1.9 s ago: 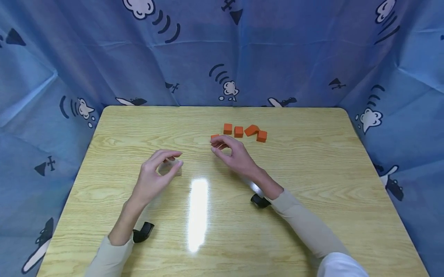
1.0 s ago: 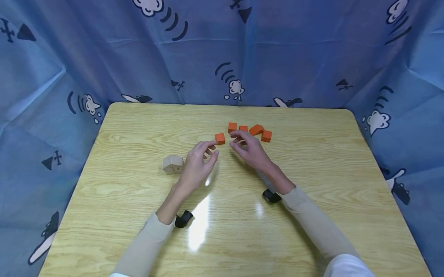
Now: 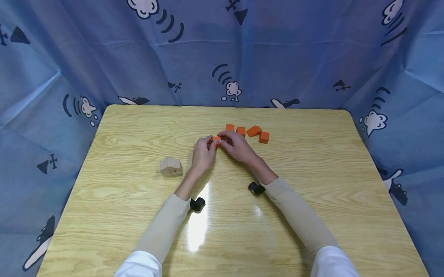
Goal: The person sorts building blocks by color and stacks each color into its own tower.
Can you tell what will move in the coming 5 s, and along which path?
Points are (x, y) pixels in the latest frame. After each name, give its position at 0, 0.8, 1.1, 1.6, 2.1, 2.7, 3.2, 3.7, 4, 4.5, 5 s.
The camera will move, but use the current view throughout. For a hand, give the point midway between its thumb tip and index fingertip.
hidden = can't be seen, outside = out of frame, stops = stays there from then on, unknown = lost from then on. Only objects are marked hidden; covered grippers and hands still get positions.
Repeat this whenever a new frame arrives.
orange cube: (217, 141) (224, 147) (230, 155) (235, 165) (237, 171) stops
orange cube: (264, 137) (264, 137) (264, 137) (264, 137) (264, 137) (264, 137) (264, 137) (264, 137) (264, 138) (263, 144) (259, 154)
left hand: (222, 139) (230, 148) (236, 156) (242, 167) (245, 173) stops
right hand: (225, 138) (233, 148) (238, 155) (244, 167) (245, 173) (255, 156) (268, 139) (274, 133) (274, 136) (270, 144) (266, 153)

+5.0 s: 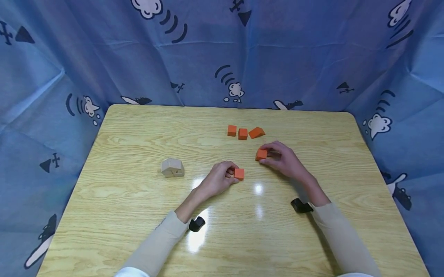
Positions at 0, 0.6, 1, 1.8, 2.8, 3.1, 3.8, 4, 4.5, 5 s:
orange cube: (262, 155) (253, 169) (250, 173) stops
orange cube: (243, 134) (243, 134) (243, 134) (243, 134) (243, 134) (243, 134) (243, 136) (243, 138) (245, 142) (246, 150)
right hand: (268, 155) (259, 169) (256, 174) (253, 171) (256, 135) (253, 131) (251, 135) (251, 137) (251, 142) (253, 151)

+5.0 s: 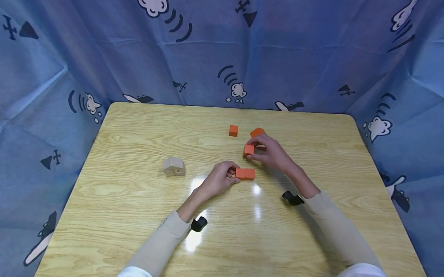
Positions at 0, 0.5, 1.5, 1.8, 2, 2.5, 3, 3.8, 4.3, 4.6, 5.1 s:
orange cube: (248, 150) (247, 161) (242, 170) stops
orange cube: (233, 131) (233, 131) (233, 131) (233, 131) (233, 131) (233, 131) (233, 131) (233, 131) (234, 132) (237, 134) (243, 141)
right hand: (255, 151) (254, 161) (248, 173) (248, 173) (248, 173) (248, 172) (250, 149) (243, 130) (242, 132) (244, 134) (251, 141)

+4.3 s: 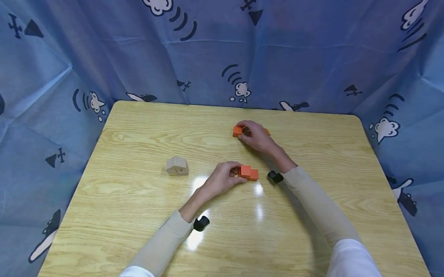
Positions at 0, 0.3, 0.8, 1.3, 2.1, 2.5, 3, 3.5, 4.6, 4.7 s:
orange cube: (237, 132) (240, 134) (247, 141) (254, 151) (258, 170) (256, 172) stops
right hand: (245, 132) (248, 134) (254, 141) (262, 151) (265, 170) (263, 173) (263, 172) (268, 155) (267, 132) (267, 132)

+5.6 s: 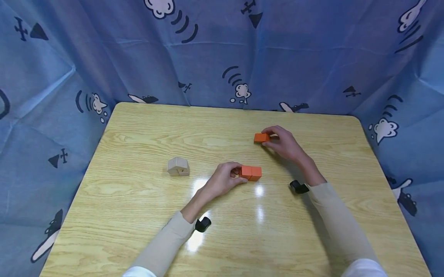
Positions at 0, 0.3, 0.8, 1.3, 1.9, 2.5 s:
orange triangular block: (262, 138) (264, 141) (263, 148) (259, 158) (251, 167) (251, 168)
right hand: (270, 138) (272, 142) (272, 150) (268, 161) (261, 169) (259, 170)

